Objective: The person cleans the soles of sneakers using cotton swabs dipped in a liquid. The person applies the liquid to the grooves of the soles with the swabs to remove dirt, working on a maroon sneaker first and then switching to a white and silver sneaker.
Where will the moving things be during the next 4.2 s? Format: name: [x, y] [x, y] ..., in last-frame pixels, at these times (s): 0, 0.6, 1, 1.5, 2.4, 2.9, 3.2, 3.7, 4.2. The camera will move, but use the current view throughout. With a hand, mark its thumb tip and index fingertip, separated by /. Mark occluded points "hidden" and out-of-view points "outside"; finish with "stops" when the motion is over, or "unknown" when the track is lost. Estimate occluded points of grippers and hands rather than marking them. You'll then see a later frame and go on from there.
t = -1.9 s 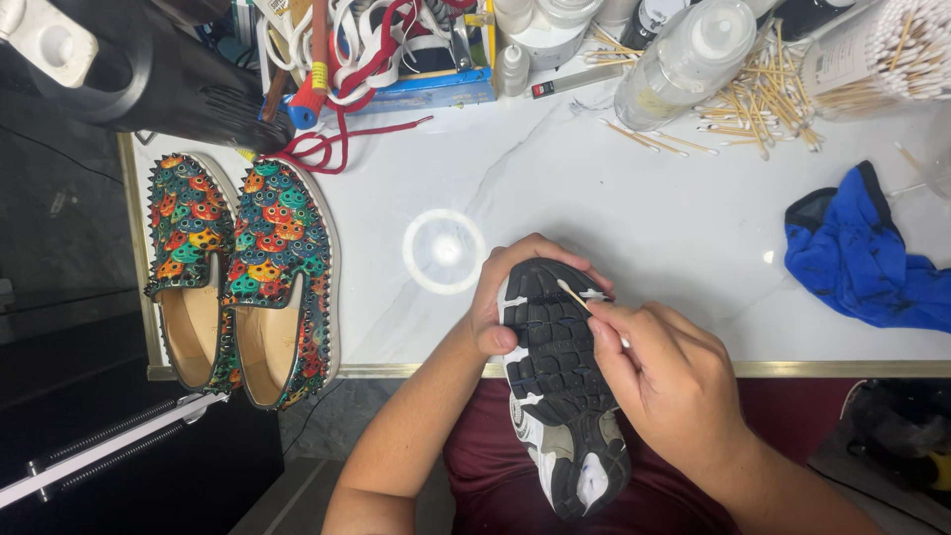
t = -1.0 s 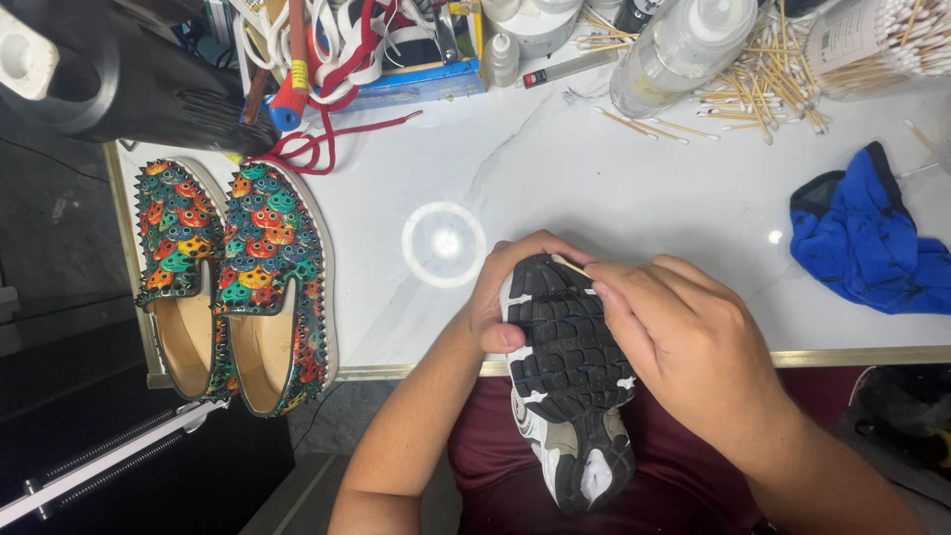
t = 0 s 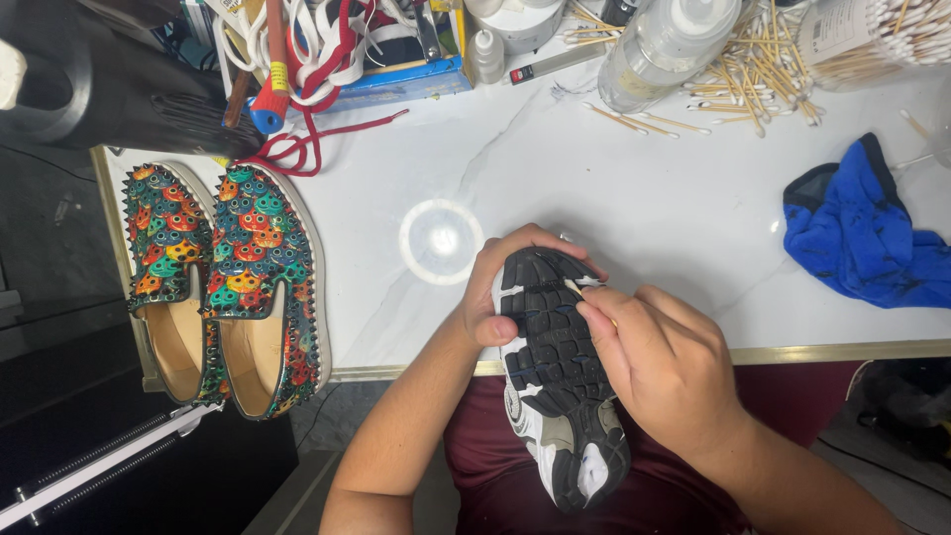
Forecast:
white and silver sneaker with black sole: [562, 376] [562, 377] [562, 377] [564, 378] [570, 376] [575, 375] [575, 372] [574, 374] [594, 371]
wooden cotton swab: [582, 294] [579, 293] [565, 287] [570, 278] [578, 284] [554, 281] [584, 259] [565, 272] [583, 250]
left hand: [512, 331]/[578, 254] [512, 332]/[580, 257] [523, 328]/[584, 252] [534, 328]/[591, 250] [533, 324]/[594, 253] [535, 316]/[593, 250] [541, 322]/[590, 252] [552, 326]/[588, 256] [564, 312]/[612, 241]
right hand: [590, 309]/[596, 299] [588, 304]/[595, 289] [577, 295]/[580, 284] [579, 288]/[582, 276] [589, 290]/[591, 278] [575, 291]/[574, 276] [592, 266]/[594, 255] [584, 268]/[577, 256] [598, 231]/[589, 231]

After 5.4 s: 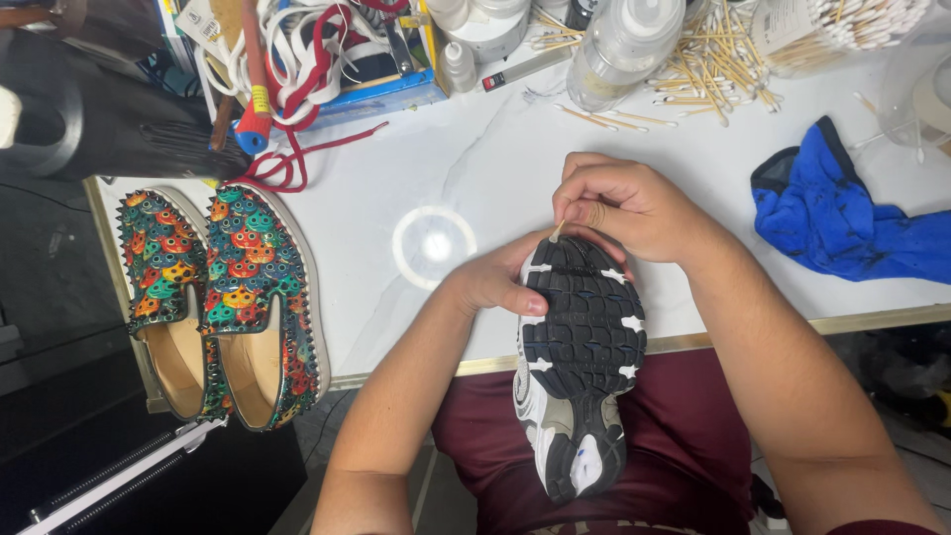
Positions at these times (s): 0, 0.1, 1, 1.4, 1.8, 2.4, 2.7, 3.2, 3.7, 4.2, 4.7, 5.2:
white and silver sneaker with black sole: [578, 364] [578, 363] [575, 361] [584, 365] [579, 358] [577, 347] [581, 346] [582, 341] [579, 348] [583, 351] stops
wooden cotton swab: [559, 229] [554, 239] [592, 269] [600, 272] [612, 266] [607, 267] [589, 242] [622, 274] [569, 271] [578, 270] [712, 39] [673, 19]
left hand: [538, 312]/[603, 253] [539, 310]/[600, 251] [535, 312]/[604, 252] [546, 319]/[608, 253] [532, 312]/[598, 246] [530, 312]/[596, 252] [538, 311]/[590, 253] [522, 266]/[601, 247] [509, 235]/[603, 246] [528, 236]/[603, 251] [529, 241]/[604, 253] [509, 230]/[601, 248]
right hand: [562, 211]/[561, 220] [562, 219]/[561, 230] [623, 289]/[606, 268] [628, 289]/[611, 268] [635, 275]/[627, 259] [627, 284]/[625, 263] [615, 268]/[606, 236] [645, 283]/[638, 267] [587, 273]/[582, 261] [599, 278]/[593, 262] [715, 50]/[731, 47] [700, 23]/[733, 36]

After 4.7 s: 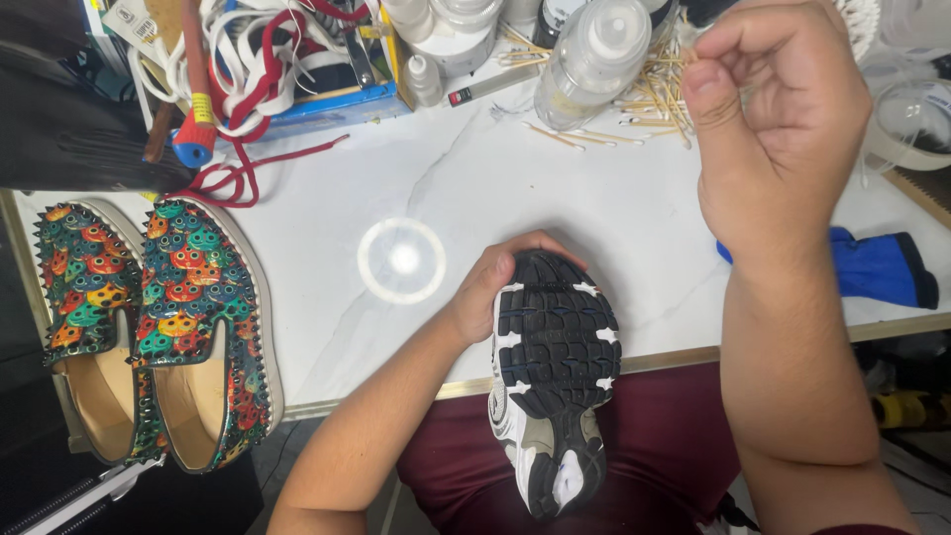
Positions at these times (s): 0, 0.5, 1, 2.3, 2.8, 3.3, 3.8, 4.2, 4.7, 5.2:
white and silver sneaker with black sole: [553, 379] [551, 377] [548, 373] [547, 372] [547, 371] [548, 370] [549, 368] [549, 370] [548, 368] [530, 366]
wooden cotton swab: [688, 55] [649, 32] [562, 302] [558, 282] [574, 307] [576, 296] [589, 289] [583, 303] [596, 318] [619, 318]
left hand: [499, 257]/[575, 268] [478, 245]/[572, 263] [489, 228]/[577, 259] [501, 233]/[573, 265] [504, 236]/[577, 264] [502, 236]/[575, 263] [501, 236]/[575, 263] [505, 235]/[578, 265] [506, 239]/[566, 264] [463, 246]/[539, 269]
right hand: [691, 66]/[707, 64] [675, 37]/[708, 53] [564, 300]/[587, 290] [551, 286]/[567, 274] [564, 302]/[587, 296] [566, 299]/[593, 291] [579, 287]/[603, 279] [573, 300]/[604, 298] [587, 313]/[621, 309] [615, 320]/[639, 308]

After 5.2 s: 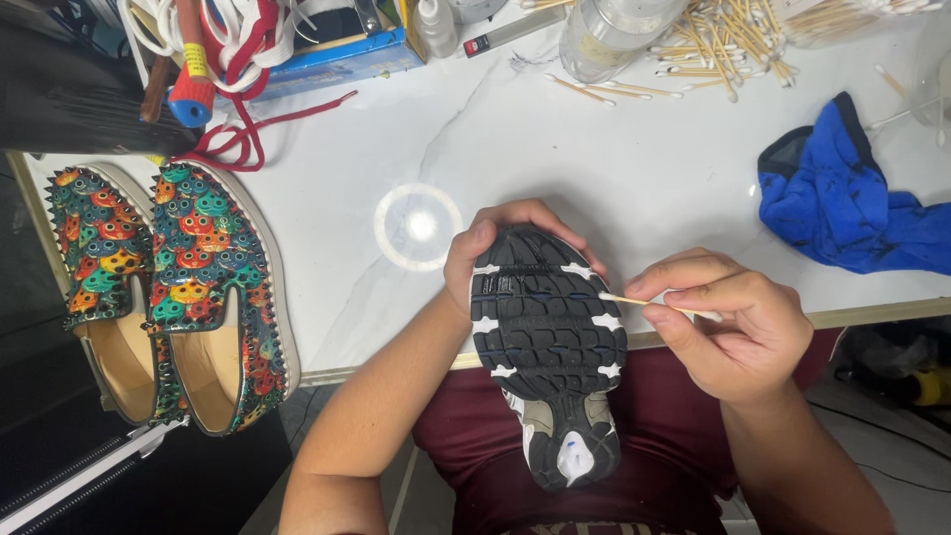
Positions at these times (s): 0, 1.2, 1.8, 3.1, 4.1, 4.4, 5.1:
white and silver sneaker with black sole: [553, 351] [544, 332] [507, 334] [531, 341] stops
wooden cotton swab: [654, 305] [665, 325] [691, 209] [657, 190] [573, 285] [532, 280] [506, 283]
left hand: [485, 221]/[567, 246] [459, 177]/[529, 195] [419, 184]/[501, 204] [454, 188]/[534, 209] [457, 184]/[539, 206] [463, 185]/[544, 206] [461, 192]/[535, 208]
right hand: [649, 305]/[678, 295] [656, 326]/[687, 318] [676, 221]/[695, 207] [677, 198]/[673, 190] [593, 291]/[591, 273] [562, 288]/[557, 275] [537, 292]/[537, 280]

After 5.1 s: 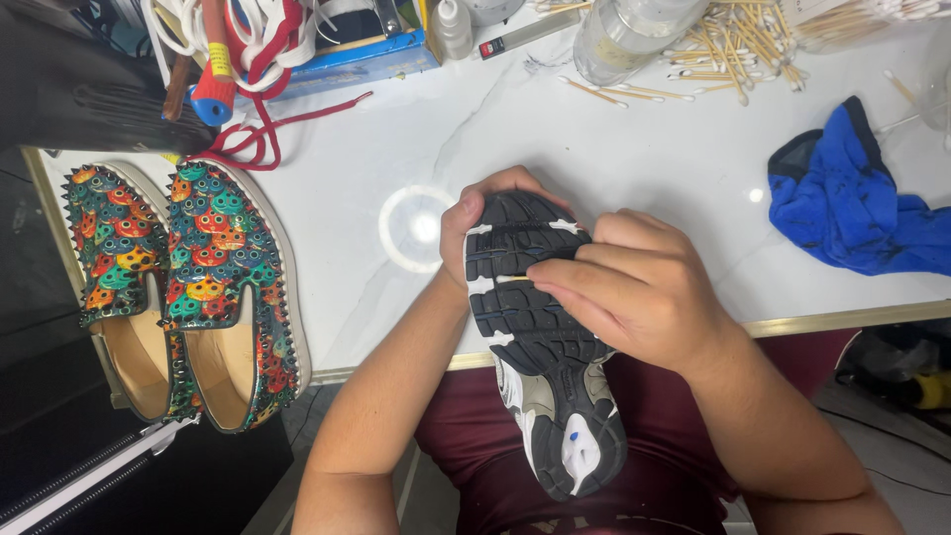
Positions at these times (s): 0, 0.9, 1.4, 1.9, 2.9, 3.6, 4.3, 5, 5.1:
wooden cotton swab: [517, 278] [587, 268] [508, 282] [522, 283] [583, 270] [704, 196] hidden hidden hidden
left hand: [472, 190]/[543, 208] [461, 185]/[525, 203] [469, 187]/[538, 211] [469, 189]/[543, 207] [458, 181]/[525, 201] [474, 179]/[552, 201] [473, 181]/[554, 204] [455, 175]/[539, 196] [453, 175]/[542, 194]
right hand: [548, 287]/[548, 274] [608, 272]/[610, 258] [539, 296]/[533, 279] [547, 296]/[539, 279] [601, 282]/[603, 266] [690, 198]/[701, 192] [623, 123]/[624, 112] [606, 126]/[605, 110] [607, 129]/[605, 114]

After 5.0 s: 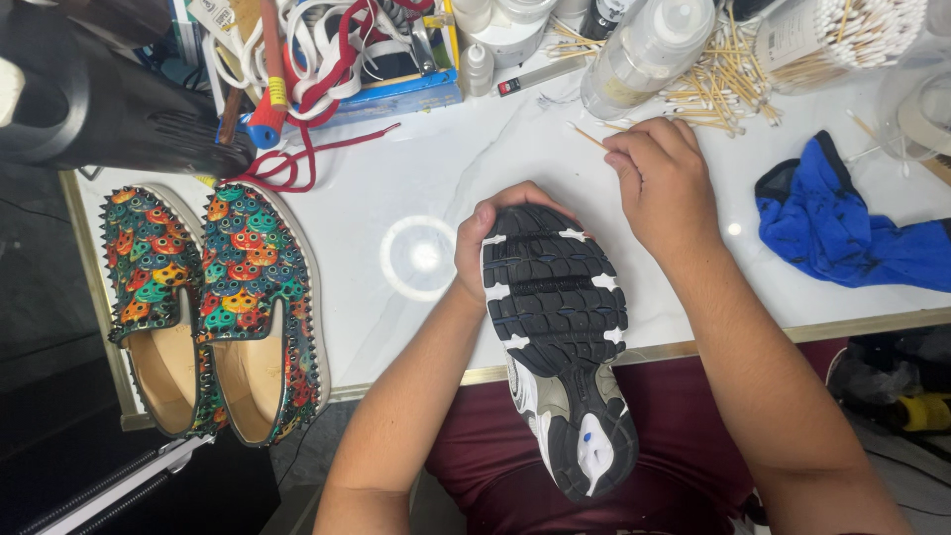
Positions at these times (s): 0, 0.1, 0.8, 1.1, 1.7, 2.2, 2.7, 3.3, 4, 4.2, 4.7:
wooden cotton swab: [594, 140] [599, 143] [748, 67] [744, 37] [539, 301] [529, 306] [532, 306] [535, 310] [542, 310] [543, 310] [530, 314]
left hand: [485, 200]/[557, 220] [482, 200]/[560, 219] [481, 201]/[553, 220] [484, 201]/[554, 220] [486, 206]/[559, 224] [485, 206]/[556, 223] [489, 210]/[555, 226] [472, 220]/[544, 223] [476, 215]/[544, 224] stops
right hand: [613, 160]/[613, 146] [614, 163]/[613, 149] [757, 84]/[763, 81] [753, 54]/[757, 56] [564, 300]/[554, 291] [546, 315]/[543, 301] [548, 308]/[545, 296] [556, 335]/[548, 310] [568, 338]/[553, 309] [571, 333]/[556, 312] [560, 331]/[545, 312]

